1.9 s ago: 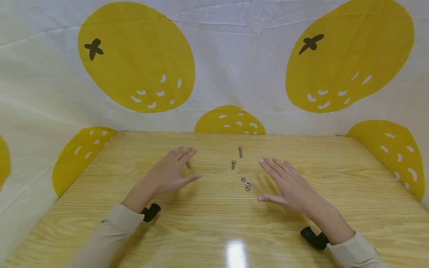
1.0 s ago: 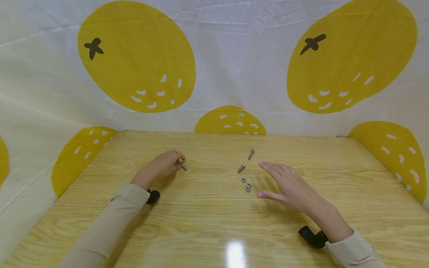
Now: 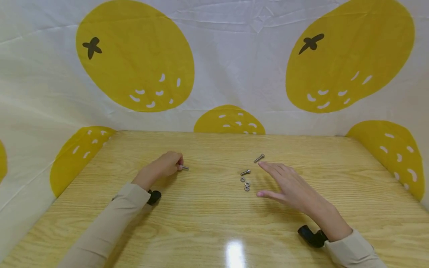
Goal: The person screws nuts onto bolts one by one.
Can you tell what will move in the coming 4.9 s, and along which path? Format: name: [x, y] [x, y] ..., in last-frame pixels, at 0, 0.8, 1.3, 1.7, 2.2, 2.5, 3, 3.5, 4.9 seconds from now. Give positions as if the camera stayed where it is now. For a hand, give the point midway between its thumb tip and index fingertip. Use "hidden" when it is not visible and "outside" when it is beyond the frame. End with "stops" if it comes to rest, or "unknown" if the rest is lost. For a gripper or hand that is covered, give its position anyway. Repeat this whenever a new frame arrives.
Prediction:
silver bolt: [184, 168] [200, 165] [214, 168] [225, 171] [232, 171] [234, 171] [234, 171] [233, 169] [240, 173]
silver hex nut: [247, 189] [247, 189] [247, 189] [247, 189] [247, 188] [246, 188] [247, 187] [249, 175] [248, 172]
left hand: [180, 168] [196, 166] [209, 170] [219, 172] [225, 174] [227, 174] [227, 175] [227, 172] [234, 175]
right hand: [259, 180] [260, 178] [256, 175] [250, 183] [245, 191] [246, 190] [247, 191] [249, 179] [247, 176]

